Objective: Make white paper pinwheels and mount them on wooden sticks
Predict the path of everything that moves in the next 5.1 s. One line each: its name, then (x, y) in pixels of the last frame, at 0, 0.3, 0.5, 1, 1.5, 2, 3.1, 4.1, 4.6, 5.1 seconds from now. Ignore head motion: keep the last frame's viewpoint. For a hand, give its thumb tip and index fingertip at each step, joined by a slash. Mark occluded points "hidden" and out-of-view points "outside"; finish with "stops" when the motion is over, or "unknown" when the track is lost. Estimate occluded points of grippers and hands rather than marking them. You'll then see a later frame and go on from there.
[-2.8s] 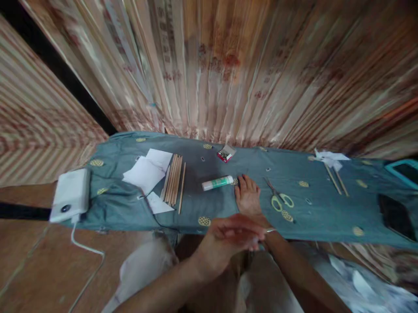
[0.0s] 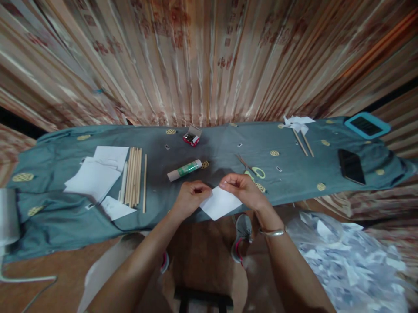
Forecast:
white paper square: (220, 203) (231, 200) (226, 195) (216, 187) (212, 194) (209, 190) (212, 188) (208, 187) stops
left hand: (212, 192)/(213, 196) (206, 190)/(206, 194) (207, 185)/(208, 189) (202, 182)/(198, 176) (199, 195)/(196, 192) (201, 197)/(204, 195) (206, 203)/(211, 194) (213, 216)/(216, 197) stops
right hand: (218, 186)/(221, 189) (233, 179)/(234, 182) (231, 178)/(232, 181) (234, 189)/(224, 175) (228, 204)/(220, 202) (217, 194)/(216, 193) (218, 187)/(216, 189) (219, 185)/(216, 189) (220, 185)/(217, 189) (218, 185)/(217, 185)

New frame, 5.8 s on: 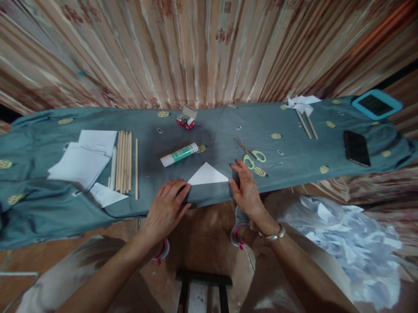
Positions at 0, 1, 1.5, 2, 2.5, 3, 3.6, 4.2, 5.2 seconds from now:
left hand: (188, 202)/(192, 186) (190, 196)/(191, 182) (202, 183)/(210, 176) (206, 190)/(209, 188) (203, 199)/(207, 196) (197, 194)/(200, 192) (194, 188)/(196, 182) (193, 185)/(194, 180) (194, 182)/(198, 180)
right hand: (232, 179)/(230, 166) (224, 176)/(224, 177) (217, 185)/(212, 188) (227, 190)/(213, 182) (223, 191)/(217, 193) (217, 183)/(215, 184) (214, 179)/(214, 174) (215, 179)/(217, 174) (214, 177)/(218, 174)

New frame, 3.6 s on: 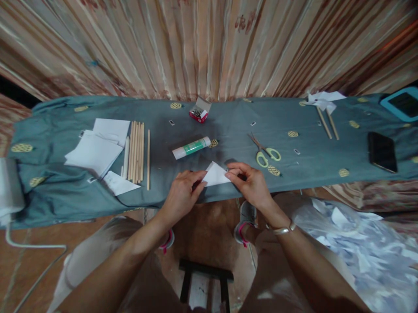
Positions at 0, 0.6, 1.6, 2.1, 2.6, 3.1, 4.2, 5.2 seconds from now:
white paper square: (215, 176) (214, 175) (216, 174) (216, 174) (217, 173) (217, 176) (216, 176) (221, 161)
left hand: (205, 182)/(207, 176) (204, 179)/(205, 174) (206, 176)/(208, 175) (206, 177)/(207, 178) (207, 179)/(207, 179) (206, 179)/(206, 178) (186, 194)/(195, 191) (214, 167)/(209, 172)
right hand: (226, 175)/(226, 169) (227, 175)/(229, 170) (226, 173)/(229, 170) (227, 172)/(229, 168) (215, 192)/(206, 184) (243, 187)/(233, 181) (245, 185)/(237, 178) (244, 163)/(239, 158)

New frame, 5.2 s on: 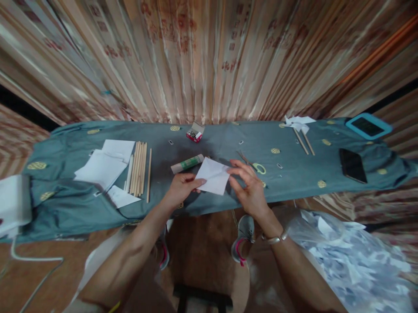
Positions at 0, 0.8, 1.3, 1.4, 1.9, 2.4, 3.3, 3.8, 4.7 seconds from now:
white paper square: (213, 176) (208, 157) (220, 163) (221, 163) (203, 147) (202, 148) (202, 147) (202, 147) (205, 151)
green-handled scissors: (251, 164) (247, 152) (245, 153) (246, 152) (225, 167) (215, 182) stops
left hand: (207, 180)/(203, 185) (200, 161)/(198, 165) (211, 162)/(210, 162) (212, 158)/(211, 159) (202, 147)/(200, 150) (199, 146)/(199, 149) (200, 146)/(198, 149) (199, 147)/(198, 150) (204, 150)/(202, 153)
right hand: (232, 177)/(228, 172) (248, 157)/(247, 156) (232, 157)/(236, 151) (233, 156)/(236, 152) (222, 171)/(217, 169) (210, 189)/(206, 185) stops

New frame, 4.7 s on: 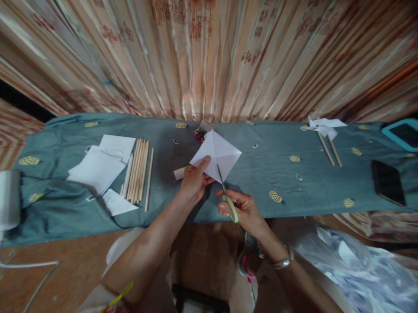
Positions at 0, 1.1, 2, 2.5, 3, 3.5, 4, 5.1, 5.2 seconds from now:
white paper square: (216, 156) (217, 159) (208, 154) (235, 197) (239, 178) (213, 159) (219, 161) (222, 164) (222, 165)
green-handled scissors: (225, 193) (226, 194) (230, 208) (267, 188) (268, 181) (237, 208) (233, 208) stops
left hand: (214, 156)/(211, 158) (216, 158)/(213, 160) (205, 155)/(202, 154) (236, 191)/(232, 189) (245, 192)/(238, 190) (220, 168)/(213, 167) (222, 172)/(217, 172) (224, 178)/(217, 178) (224, 178)/(217, 178)
right hand: (218, 205)/(216, 197) (218, 204)/(217, 199) (227, 225)/(223, 215) (249, 201)/(253, 187) (249, 187)/(255, 179) (229, 217)/(226, 210) (225, 221)/(222, 215) stops

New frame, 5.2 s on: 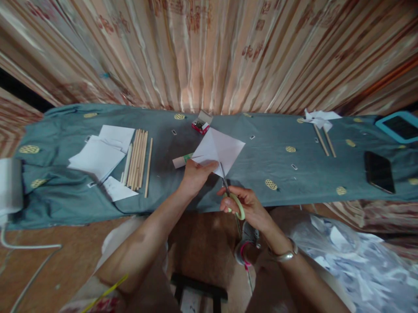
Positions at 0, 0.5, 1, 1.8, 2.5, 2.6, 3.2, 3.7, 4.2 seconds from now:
white paper square: (218, 151) (218, 152) (220, 153) (221, 154) (222, 155) (222, 155) (220, 154) (207, 146) (237, 184)
green-handled scissors: (229, 192) (229, 191) (229, 190) (230, 189) (231, 189) (231, 189) (229, 190) (237, 189) (264, 165)
left hand: (220, 164)/(214, 164) (221, 163)/(217, 162) (222, 165)/(218, 161) (224, 167)/(220, 163) (224, 167)/(220, 163) (224, 167)/(220, 164) (225, 163)/(218, 162) (213, 151)/(207, 149) (237, 186)/(233, 184)
right hand: (221, 200)/(220, 198) (221, 202)/(220, 199) (222, 202)/(220, 197) (222, 198)/(221, 196) (222, 197)/(223, 195) (222, 197)/(222, 195) (217, 200)/(219, 196) (228, 197)/(227, 191) (246, 171)/(250, 164)

